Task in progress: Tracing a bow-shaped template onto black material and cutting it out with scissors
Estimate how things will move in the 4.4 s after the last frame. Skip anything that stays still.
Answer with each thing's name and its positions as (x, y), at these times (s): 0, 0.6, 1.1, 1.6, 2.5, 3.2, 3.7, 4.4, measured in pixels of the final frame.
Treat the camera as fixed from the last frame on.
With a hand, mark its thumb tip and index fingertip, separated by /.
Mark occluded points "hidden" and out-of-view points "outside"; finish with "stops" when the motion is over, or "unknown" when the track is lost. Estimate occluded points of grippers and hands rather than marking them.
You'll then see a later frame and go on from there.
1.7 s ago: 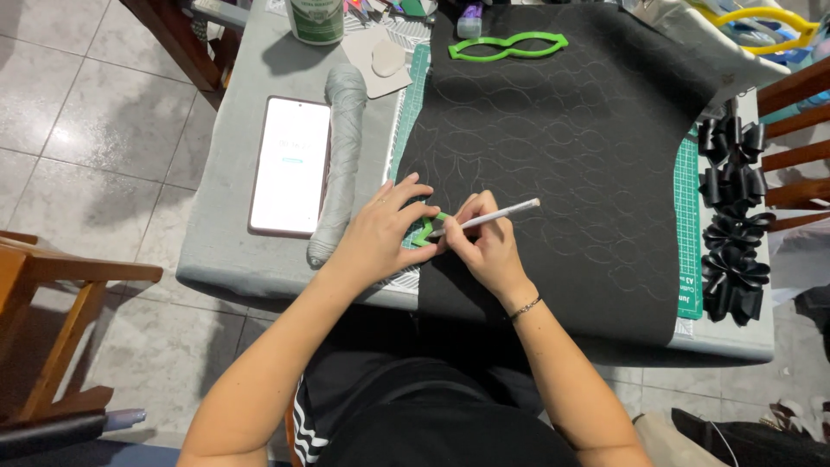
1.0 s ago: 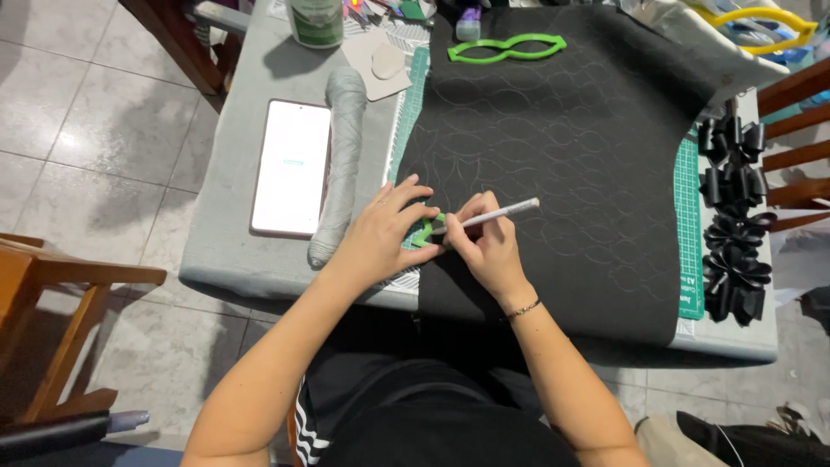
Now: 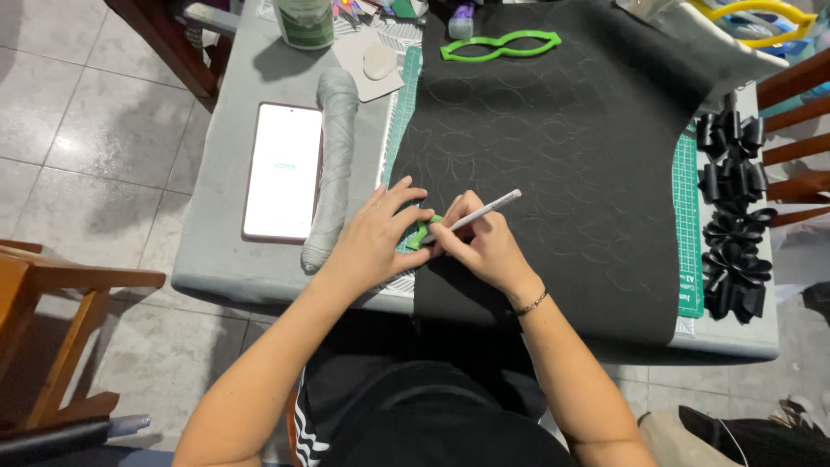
green bow template with notched ends: (429, 231) (460, 240) (457, 242) (464, 245) stops
white pencil: (475, 215) (514, 218) (528, 247) (526, 248) (527, 237) (521, 239) (540, 239) (543, 243)
left hand: (430, 257)/(429, 216) (436, 256)/(432, 217) (436, 255)/(429, 218) (476, 265)/(475, 231) stops
right hand: (429, 230)/(447, 231) (467, 229)/(485, 228) (485, 266)/(492, 230) (485, 268)/(496, 235) (487, 232)/(506, 234) (479, 234)/(495, 239) (505, 231)/(522, 239) (506, 232)/(521, 242)

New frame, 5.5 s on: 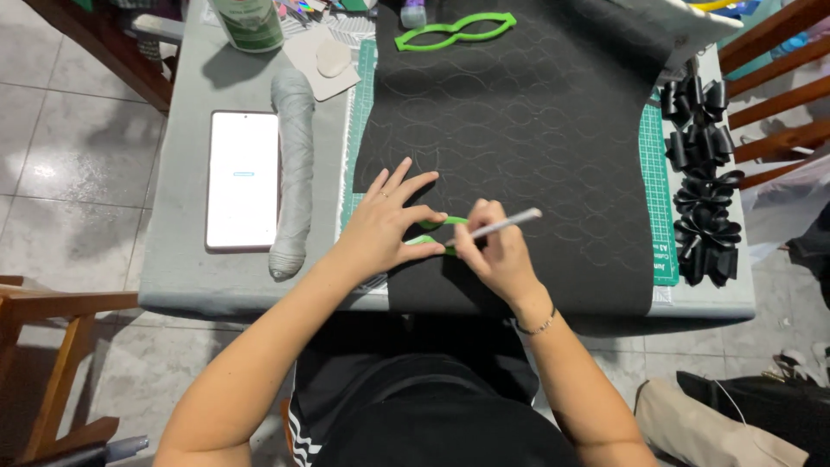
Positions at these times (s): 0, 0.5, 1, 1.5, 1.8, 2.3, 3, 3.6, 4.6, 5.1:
green bow template with notched ends: (433, 235) (426, 234) (433, 235) (434, 297) (433, 304) (435, 305) (433, 306) (431, 306) (439, 302) (563, 239)
white pencil: (494, 227) (479, 220) (494, 217) (577, 233) (586, 235) (529, 227) (542, 281) (473, 262) (496, 310) (623, 266)
black sheet with traced outlines: (511, 147) (511, 147) (511, 147) (511, 147) (511, 147) (511, 147) (511, 147) (511, 147) (511, 147) (509, 166)
left hand: (442, 253)/(438, 220) (432, 253)/(438, 223) (443, 254)/(439, 221) (440, 323)/(441, 277) (430, 315)/(440, 287) (433, 316)/(440, 284) (431, 318)/(440, 286) (432, 318)/(438, 285) (427, 297)/(423, 270) (432, 298)/(427, 265)
right hand: (454, 228)/(470, 232) (437, 221)/(455, 224) (457, 234)/(475, 231) (540, 223)/(558, 218) (558, 220)/(572, 216) (508, 212)/(509, 191) (511, 255)/(511, 242) (438, 245)/(439, 228) (451, 325)/(454, 294) (573, 267)/(583, 242)

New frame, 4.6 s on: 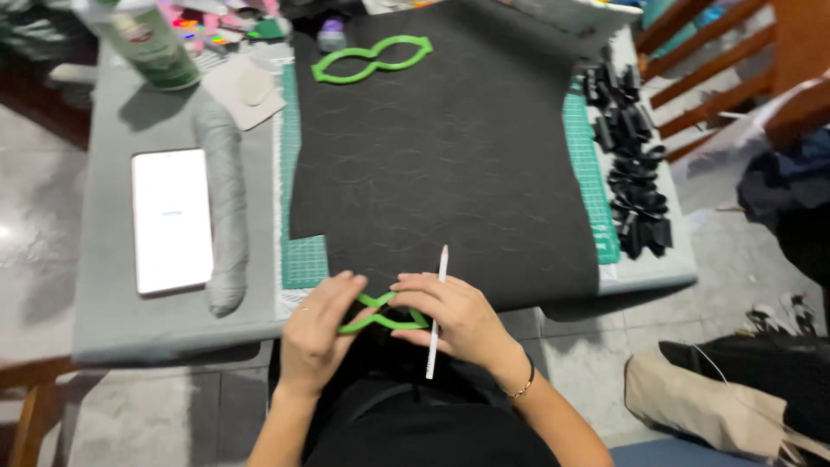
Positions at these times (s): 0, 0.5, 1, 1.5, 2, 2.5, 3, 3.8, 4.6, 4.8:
green bow template with notched ends: (377, 311) (491, 231) (502, 302) (478, 183) (415, 137) (422, 127) (446, 24) stops
green double-oval bow template: (372, 60) (372, 60) (372, 60) (386, 139) (380, 134) (387, 126) (419, 35) (411, 38) stops
white pencil: (437, 311) (552, 250) (560, 310) (538, 187) (445, 124) (439, 107) (424, 80) (438, 60) hidden hidden
small purple sharpener: (332, 34) (332, 34) (332, 34) (332, 34) (332, 34) (321, 73) (355, 87) (338, 42) stops
black sheet with traced outlines: (438, 156) (436, 169) (437, 202) stops
purple-handled scissors: hidden hidden (458, 54) (458, 54) (458, 54) (458, 54) (458, 54) (458, 54) (448, 51) (508, 45)
left hand: (369, 308)/(359, 282) (376, 309)/(363, 276) (379, 223)/(369, 199) (389, 149)/(377, 129) (383, 145)/(364, 99) (328, 110)/(333, 85) (354, 117)/(338, 68) (373, 138)/(366, 108) (381, 141)/(371, 107) (379, 140)/(369, 109)
right hand: (395, 333)/(394, 302) (508, 258)/(512, 233) (520, 329)/(519, 299) (493, 202)/(500, 171) (419, 157)/(413, 116) (416, 143)/(407, 102) (391, 106)/(377, 61) (428, 27)/(422, 20) (449, 70)/(454, 53) (501, 70)/(498, 52)

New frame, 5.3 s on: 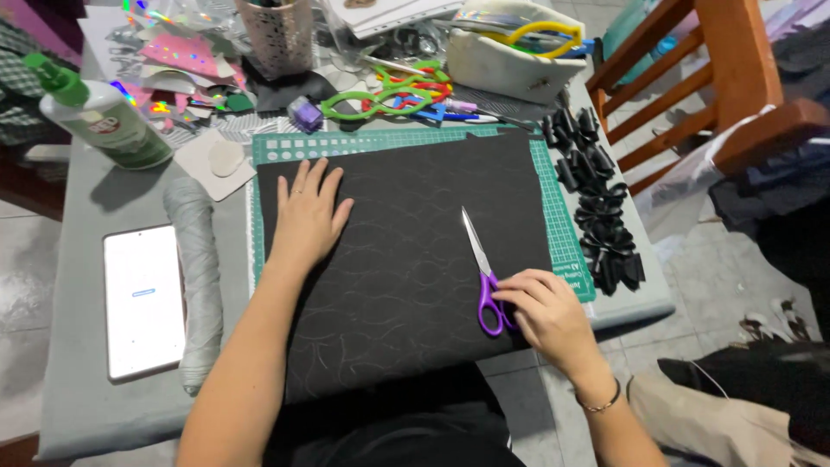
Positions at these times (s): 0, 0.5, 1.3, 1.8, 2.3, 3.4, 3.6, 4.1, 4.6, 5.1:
black sheet with traced outlines: (410, 266) (410, 266) (413, 270) (424, 288) (650, 300) (430, 256) (414, 233) (405, 259) (411, 281) (425, 296)
purple-handled scissors: (485, 276) (479, 275) (413, 136) (412, 187) hidden (618, 376) (591, 380) (569, 387) (572, 410) outside
left hand: (351, 202)/(340, 173) (365, 210)/(328, 151) (363, 213)/(340, 159) (349, 275)/(314, 232) (371, 424)/(368, 396) (501, 104)/(484, 86) (505, 326)/(484, 321) (488, 462)/(462, 399) (489, 465)/(464, 411) (471, 436)/(457, 407)
right hand: (512, 300)/(496, 295) (498, 314)/(489, 270) (417, 175)/(418, 138) (431, 208)/(426, 183) (689, 400)/(675, 371) (570, 372)/(580, 358) (549, 374)/(554, 362) (539, 392)/(539, 372) (544, 418)/(542, 387) outside

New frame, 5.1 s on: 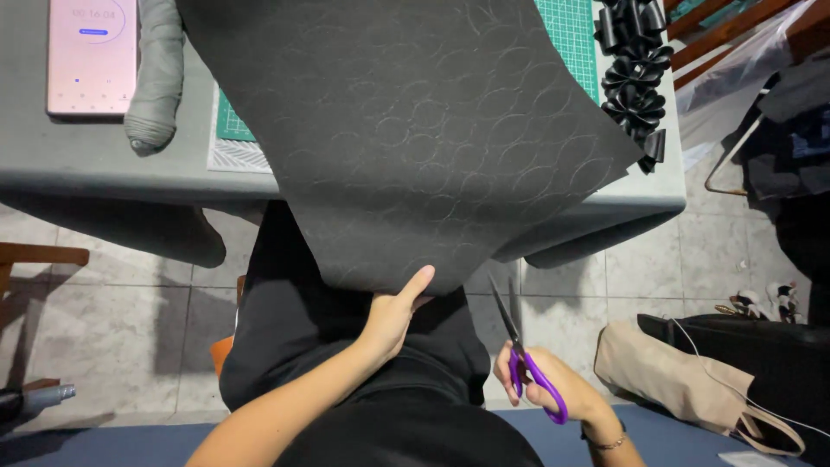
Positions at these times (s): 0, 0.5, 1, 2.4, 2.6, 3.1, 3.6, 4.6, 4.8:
black sheet with traced outlines: (409, 110) (416, 126) (413, 128) (421, 123) (423, 127) (425, 133) (426, 134) (425, 141) (426, 142)
purple-handled scissors: (521, 354) (487, 335) (485, 324) (474, 313) (471, 313) (472, 308) (466, 302) (460, 307) (456, 304)
left hand: (428, 272)/(422, 254) (440, 274)/(418, 261) (445, 274)/(419, 261) (377, 275)/(347, 250) (361, 263)/(340, 223) (390, 274)/(378, 255) (388, 280)/(376, 260) (394, 296)/(379, 268) (393, 299)/(379, 269)
right hand: (530, 389)/(508, 384) (484, 373)/(491, 361) (477, 363)/(494, 347) (461, 348)/(475, 346) (461, 346)/(475, 344) (458, 341)/(467, 340) (453, 335)/(466, 333) (459, 338)/(443, 348) (441, 337)/(442, 336)

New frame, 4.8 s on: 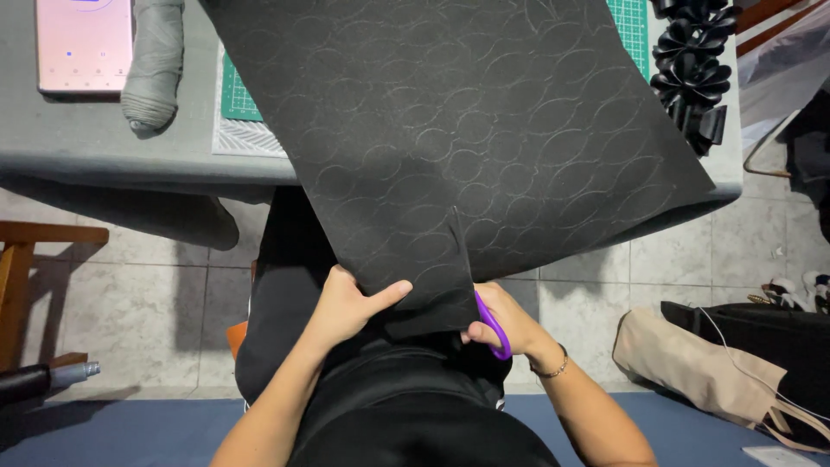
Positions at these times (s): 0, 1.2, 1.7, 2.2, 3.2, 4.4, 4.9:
black sheet with traced outlines: (447, 119) (445, 110) (443, 104) (441, 105) (432, 101) stops
purple-handled scissors: (477, 297) (473, 286) (473, 284) (469, 282) (473, 274) (456, 274) (446, 283)
left hand: (410, 290)/(394, 258) (405, 293)/(392, 255) (407, 305)/(393, 261) (401, 316)/(385, 258) (381, 262)/(366, 248) (369, 231)/(349, 218) (376, 235)/(361, 237)
right hand: (460, 333)/(461, 330) (455, 320)/(459, 317) (457, 311)/(450, 308) (455, 313)/(460, 311) (468, 317)/(480, 304) (466, 324)/(473, 301) (455, 329)/(452, 318)

